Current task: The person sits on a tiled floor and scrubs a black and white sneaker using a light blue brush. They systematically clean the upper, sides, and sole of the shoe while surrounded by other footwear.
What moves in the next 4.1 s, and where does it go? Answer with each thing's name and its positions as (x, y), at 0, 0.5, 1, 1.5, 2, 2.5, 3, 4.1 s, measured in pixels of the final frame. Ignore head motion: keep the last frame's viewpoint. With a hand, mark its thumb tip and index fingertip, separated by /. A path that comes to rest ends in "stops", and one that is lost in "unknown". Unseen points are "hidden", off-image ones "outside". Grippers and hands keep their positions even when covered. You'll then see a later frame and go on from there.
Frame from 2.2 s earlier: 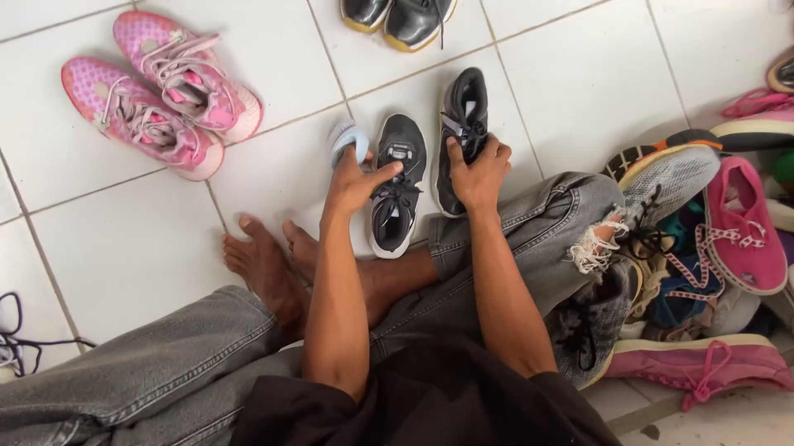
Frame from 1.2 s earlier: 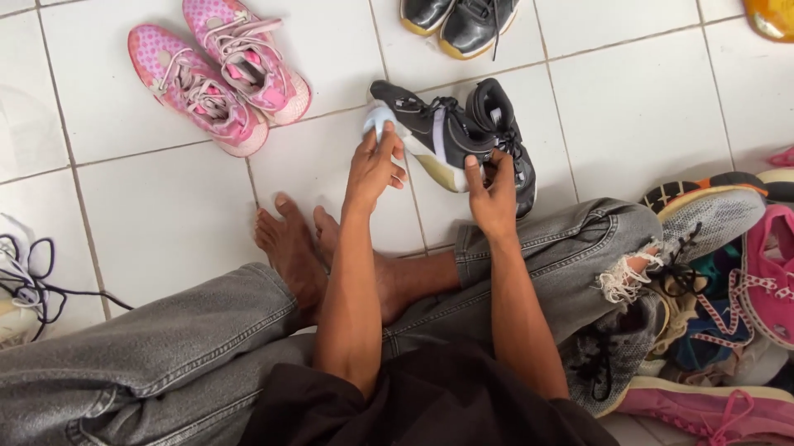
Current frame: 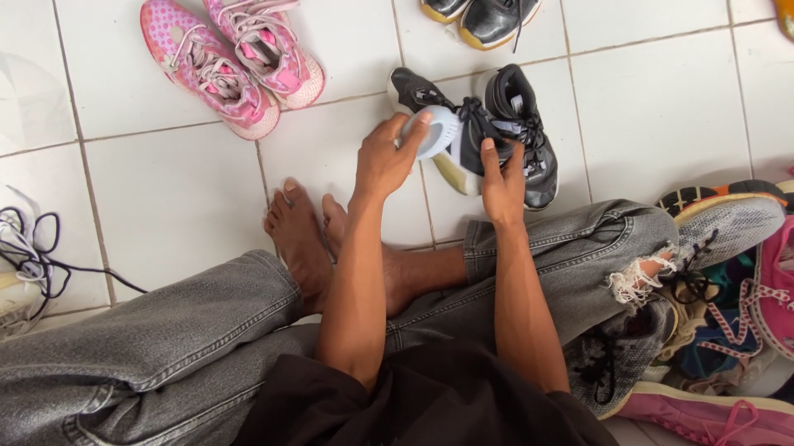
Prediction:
light blue scrub brush: (433, 131) (442, 127) (451, 134) (464, 144) (474, 153) (450, 140) (461, 147) (462, 137)
black and white sneaker: (454, 131) (451, 132) (450, 129) (446, 123) (445, 125) (445, 129) (441, 134) (523, 106)
left hand: (425, 119)/(417, 130) (445, 121)/(433, 143) (448, 125)/(439, 138) (465, 138)/(457, 161) (472, 144)/(463, 168) (444, 131)/(438, 168) (462, 140)/(446, 160) (437, 110)/(431, 167)
right hand: (488, 137)/(494, 141) (492, 139)/(493, 126) (495, 139)/(492, 128) (508, 140)/(494, 130) (510, 136)/(501, 132) (501, 135)/(484, 125) (495, 147)/(481, 133) (519, 150)/(501, 124)

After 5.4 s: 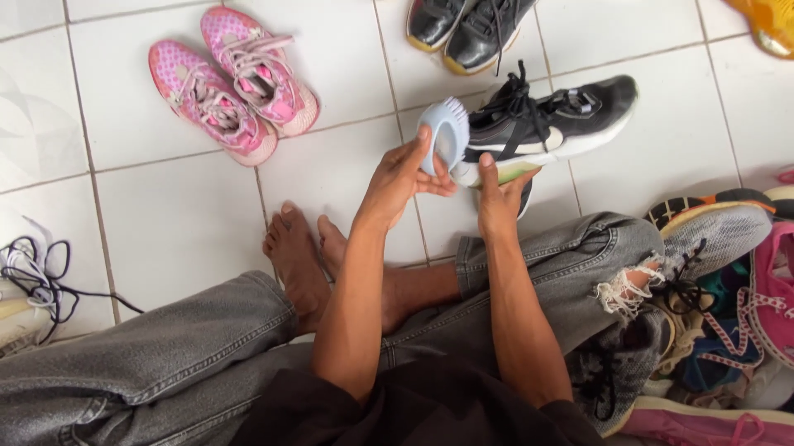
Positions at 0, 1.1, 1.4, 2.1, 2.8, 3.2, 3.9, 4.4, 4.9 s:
light blue scrub brush: (444, 134) (462, 158) (441, 148) (453, 161) (466, 175) (460, 175) (470, 200) (478, 182) (489, 234)
black and white sneaker: (543, 129) (526, 164) (515, 160) (503, 161) (477, 165) (469, 169) (468, 180) (480, 170) (470, 172)
left hand: (426, 128)/(445, 174) (454, 154)/(441, 199) (431, 139)/(435, 161) (445, 142)/(435, 191) (461, 155)/(449, 195) (453, 152)/(440, 197) (469, 205)/(435, 222) (475, 185)/(465, 201) (501, 213)/(463, 250)
right hand: (484, 155)/(542, 161) (451, 183)/(482, 143) (439, 182)/(465, 148) (445, 188)/(460, 149) (443, 190)/(454, 145) (447, 193)/(457, 145) (510, 160)/(506, 131) (505, 169)/(505, 150) (497, 169)/(491, 141)

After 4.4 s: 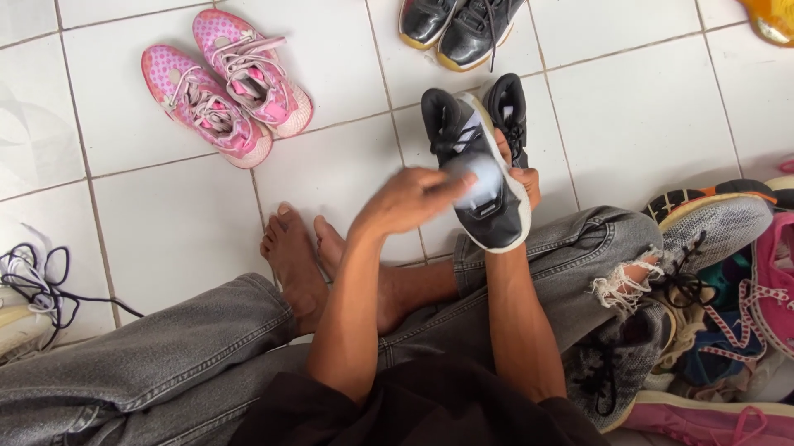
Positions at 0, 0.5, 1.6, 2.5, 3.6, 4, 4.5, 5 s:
light blue scrub brush: (474, 181) (485, 234) (439, 144) (452, 164) (394, 111) (416, 94) (428, 128) (433, 120)
black and white sneaker: (476, 168) (466, 170) (465, 174) (456, 184) (447, 184) (461, 170) (463, 181) (461, 179)
left hand: (470, 184)/(462, 200) (497, 212)/(460, 250) (441, 135)/(430, 164) (456, 143)/(441, 185) (399, 105)/(396, 139) (435, 119)/(435, 131) (418, 118)/(405, 157) (420, 113)/(419, 142)
right hand: (502, 166)/(502, 148) (494, 167)/(487, 139) (490, 190)/(495, 131) (468, 200)/(481, 136) (466, 203)/(477, 131) (481, 201)/(496, 132) (476, 182)/(486, 133) (471, 184)/(489, 130)

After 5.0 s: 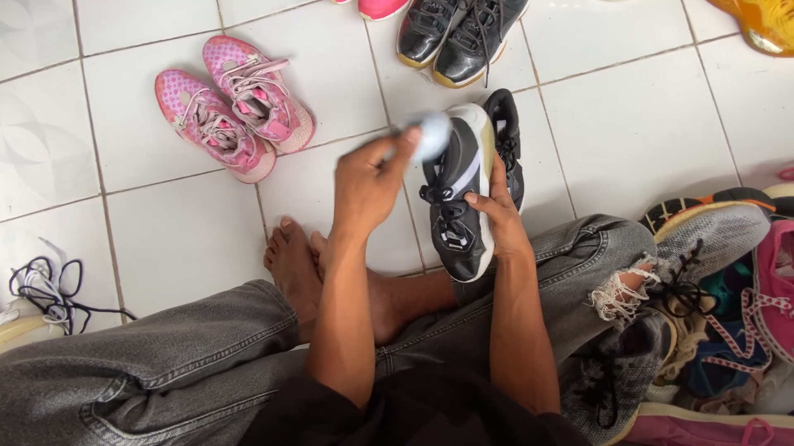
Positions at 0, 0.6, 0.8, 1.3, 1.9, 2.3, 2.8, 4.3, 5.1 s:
light blue scrub brush: (428, 136) (434, 156) (438, 164) (421, 162) (419, 162) (448, 169) (461, 174) (405, 176) (442, 189)
black and white sneaker: (459, 192) (477, 168) (478, 165) (478, 157) (474, 152) (476, 148) (469, 144) (435, 164) (520, 144)
left hand: (414, 130)/(415, 157) (413, 133)/(411, 193) (424, 142)/(422, 195) (418, 146)/(419, 179) (415, 150)/(418, 183) (434, 159)/(431, 199) (455, 170)/(443, 215) (386, 155)/(387, 198) (439, 169)/(415, 210)
right hand: (469, 197)/(486, 144) (483, 168)/(503, 143) (510, 164)/(503, 141) (545, 169)/(518, 140) (525, 165)/(528, 148) (535, 164)/(510, 143) (527, 165)/(505, 140) (474, 176)/(448, 172) (495, 195)/(496, 144)

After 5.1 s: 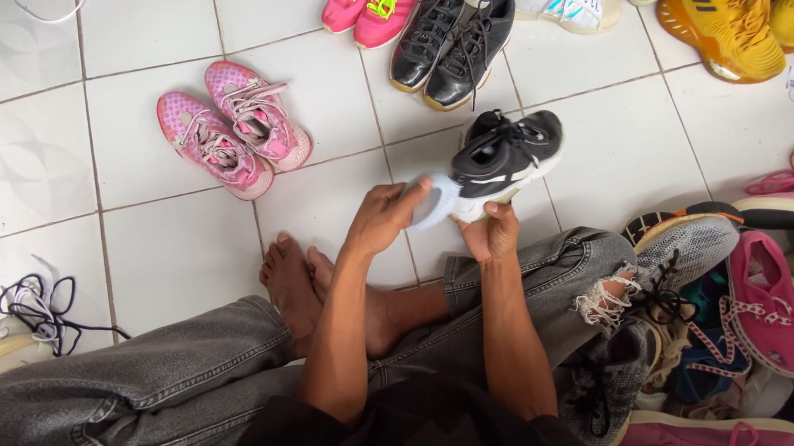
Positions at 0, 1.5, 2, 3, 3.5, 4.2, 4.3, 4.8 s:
light blue scrub brush: (433, 201) (432, 193) (441, 198) (457, 192) (446, 186) (442, 198) (449, 202) (450, 191)
black and white sneaker: (504, 161) (522, 162) (518, 162) (516, 164) (514, 161) (530, 166) (527, 167) (524, 181)
left hand: (430, 183)/(408, 221) (435, 183)/(411, 218) (434, 187)/(418, 224) (442, 190)/(448, 232) (428, 184)/(438, 225) (438, 187)/(426, 235) (454, 195)/(436, 245) (451, 189)/(435, 236)
right hand: (482, 208)/(482, 161) (475, 202)/(488, 160) (477, 204)/(487, 161) (501, 189)/(495, 158) (509, 184)/(493, 158) (470, 188)/(482, 179) (475, 183)/(486, 173) (489, 192)/(472, 183)

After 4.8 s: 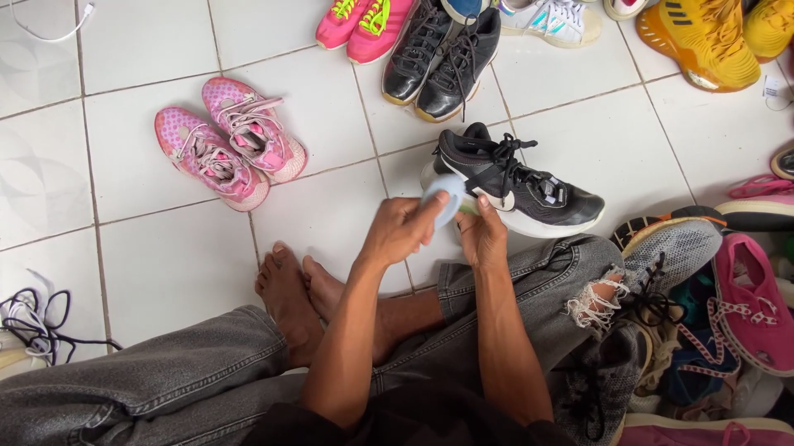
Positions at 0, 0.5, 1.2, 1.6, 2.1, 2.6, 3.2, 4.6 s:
light blue scrub brush: (443, 198) (422, 187) (448, 197) (443, 193) (433, 185) (403, 177) (404, 183) (451, 202)
black and white sneaker: (515, 188) (515, 189) (510, 185) (507, 185) (507, 182) (503, 182) (493, 185) (488, 181)
left hand: (443, 196)/(429, 242) (415, 179)/(410, 227) (447, 196)/(442, 241) (443, 190)/(433, 233) (427, 185)/(426, 228) (396, 176)/(404, 219) (392, 176)/(395, 219) (444, 189)/(423, 234)
right hand: (482, 199)/(465, 190) (481, 194)/(467, 180) (495, 192)/(473, 171) (485, 197)/(469, 176) (496, 193)/(471, 171) (497, 194)/(469, 170) (450, 221)/(470, 182) (479, 203)/(481, 182)

